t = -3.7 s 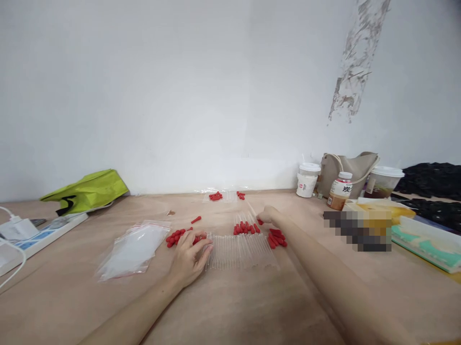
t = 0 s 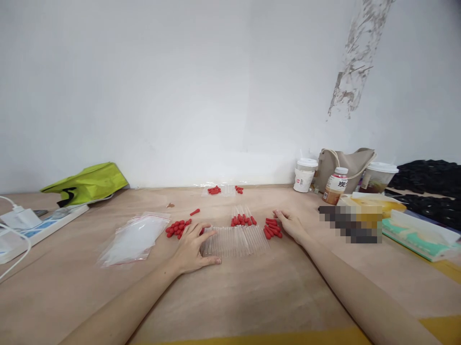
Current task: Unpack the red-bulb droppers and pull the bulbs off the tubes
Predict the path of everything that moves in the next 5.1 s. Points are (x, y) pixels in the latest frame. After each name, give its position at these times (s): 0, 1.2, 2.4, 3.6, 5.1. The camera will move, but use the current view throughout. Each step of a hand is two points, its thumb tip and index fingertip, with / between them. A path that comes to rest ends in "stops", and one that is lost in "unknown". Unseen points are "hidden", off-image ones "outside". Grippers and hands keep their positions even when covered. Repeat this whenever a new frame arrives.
red rubber bulb: (254, 220) hidden (242, 253) (270, 211) hidden
clear dropper tube: hidden hidden (231, 253) (212, 234) hidden
left hand: (218, 263)/(219, 233) (218, 255)/(218, 230) (225, 253)/(227, 255) (213, 238)/(218, 242) (212, 238)/(216, 237)

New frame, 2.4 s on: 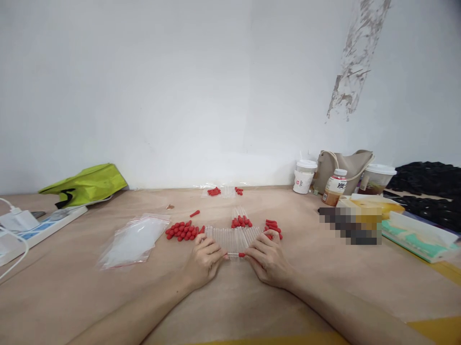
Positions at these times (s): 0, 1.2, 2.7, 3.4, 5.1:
red rubber bulb: (243, 255) (270, 212) hidden hidden hidden
clear dropper tube: (232, 255) (213, 235) hidden hidden hidden
red rubber bulb: (249, 223) (249, 223) (247, 220) (247, 239) (282, 210)
clear dropper tube: hidden hidden (244, 212) (229, 236) (211, 226)
left hand: (226, 255)/(228, 256) (213, 239)/(218, 243) (213, 239)/(216, 238) (218, 245)/(218, 225) (206, 232)/(215, 224)
right hand: (249, 255)/(245, 257) (272, 213)/(272, 213) (247, 226)/(254, 226) (253, 240)/(251, 239) (282, 211)/(283, 207)

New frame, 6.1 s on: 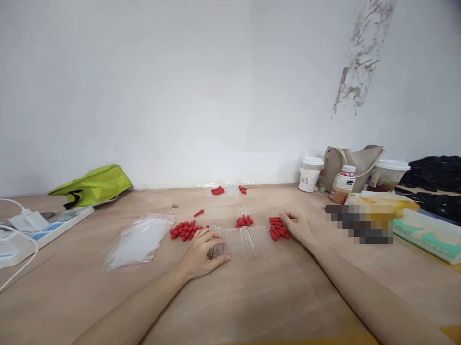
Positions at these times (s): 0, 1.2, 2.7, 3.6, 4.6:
red rubber bulb: (250, 219) (258, 208) (245, 255) (291, 208) (278, 216)
clear dropper tube: hidden (249, 195) (235, 255) (217, 222) (215, 242)
left hand: (228, 257)/(227, 245) (219, 241)/(220, 224) (233, 254)/(236, 256) (211, 234)/(221, 222) (231, 255)/(232, 242)
right hand: (282, 213)/(280, 217) (260, 206)/(261, 211) (254, 254)/(250, 257) (291, 212)/(287, 206) (282, 214)/(286, 216)

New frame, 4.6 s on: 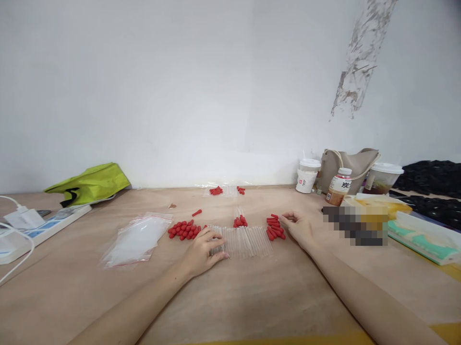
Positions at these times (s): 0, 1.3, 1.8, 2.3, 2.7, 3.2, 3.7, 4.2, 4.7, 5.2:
red rubber bulb: (275, 217) (264, 204) (296, 212) (296, 212) (296, 212) hidden hidden hidden (294, 216) (272, 221)
red rubber bulb: (244, 221) (243, 217) (244, 245) (241, 252) (248, 247) (284, 210) (272, 220) (272, 220) hidden hidden
clear dropper tube: hidden (239, 209) (231, 245) (231, 252) (226, 247) (216, 223) (216, 239) hidden hidden hidden
left hand: (228, 255)/(229, 242) (224, 252)/(222, 227) (226, 250)/(231, 243) (227, 252)/(230, 252) (219, 248)/(223, 250) (213, 229)/(220, 223) (226, 243)/(231, 243) (235, 260)/(231, 243) (231, 264)/(231, 239) (230, 261)/(232, 243)
right hand: (279, 215)/(283, 217) (244, 213)/(247, 218) (248, 246)/(249, 248) (245, 252)/(244, 253) (255, 247)/(251, 250) (284, 212)/(286, 210) (275, 219)/(276, 220) (279, 220)/(280, 220) (293, 219)/(293, 217) (275, 219)/(275, 222)

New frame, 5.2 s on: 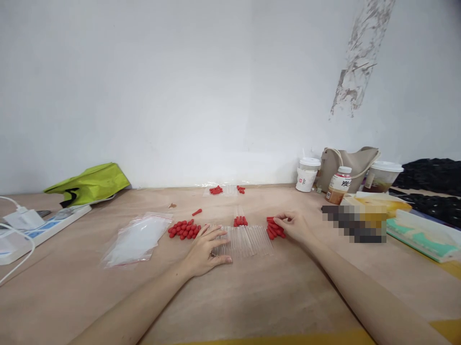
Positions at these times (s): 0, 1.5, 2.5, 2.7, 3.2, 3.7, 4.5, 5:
red rubber bulb: (245, 221) (251, 216) (247, 253) (249, 254) (279, 214) (273, 219) stops
clear dropper tube: hidden (243, 206) (236, 253) (238, 252) (219, 222) (216, 235) hidden hidden
left hand: (230, 260)/(232, 242) (224, 243)/(222, 221) (233, 252)/(234, 253) (231, 253)/(233, 253) (212, 232)/(220, 224) (217, 236)/(221, 237) (224, 251)/(229, 239) (221, 244)/(227, 237)
right hand: (275, 218)/(275, 221) (252, 216)/(255, 221) (253, 252)/(250, 254) (255, 254)/(250, 254) (277, 220)/(273, 215) (276, 223)/(277, 224) (283, 215)/(285, 214) (276, 216)/(278, 218)

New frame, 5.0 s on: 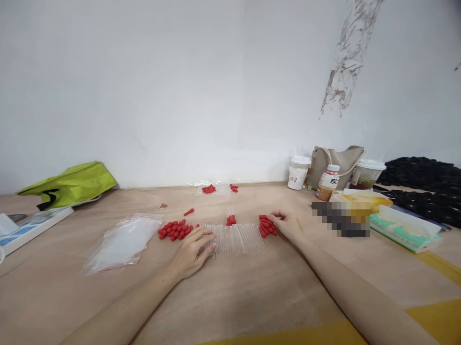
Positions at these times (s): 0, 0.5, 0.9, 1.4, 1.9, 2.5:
clear dropper with red bulb: (233, 216) (233, 216) (233, 216) (232, 216) (238, 247) (235, 254)
left hand: (213, 245)/(219, 237) (212, 243)/(218, 236) (217, 255)/(219, 233) (220, 258)/(216, 228) (223, 250)/(229, 241) (225, 253)/(227, 255)
right hand: (268, 214)/(270, 217) (276, 208)/(273, 213) (237, 215)/(242, 218) (231, 215)/(234, 219) (248, 247)/(249, 249) (243, 255)/(244, 256)

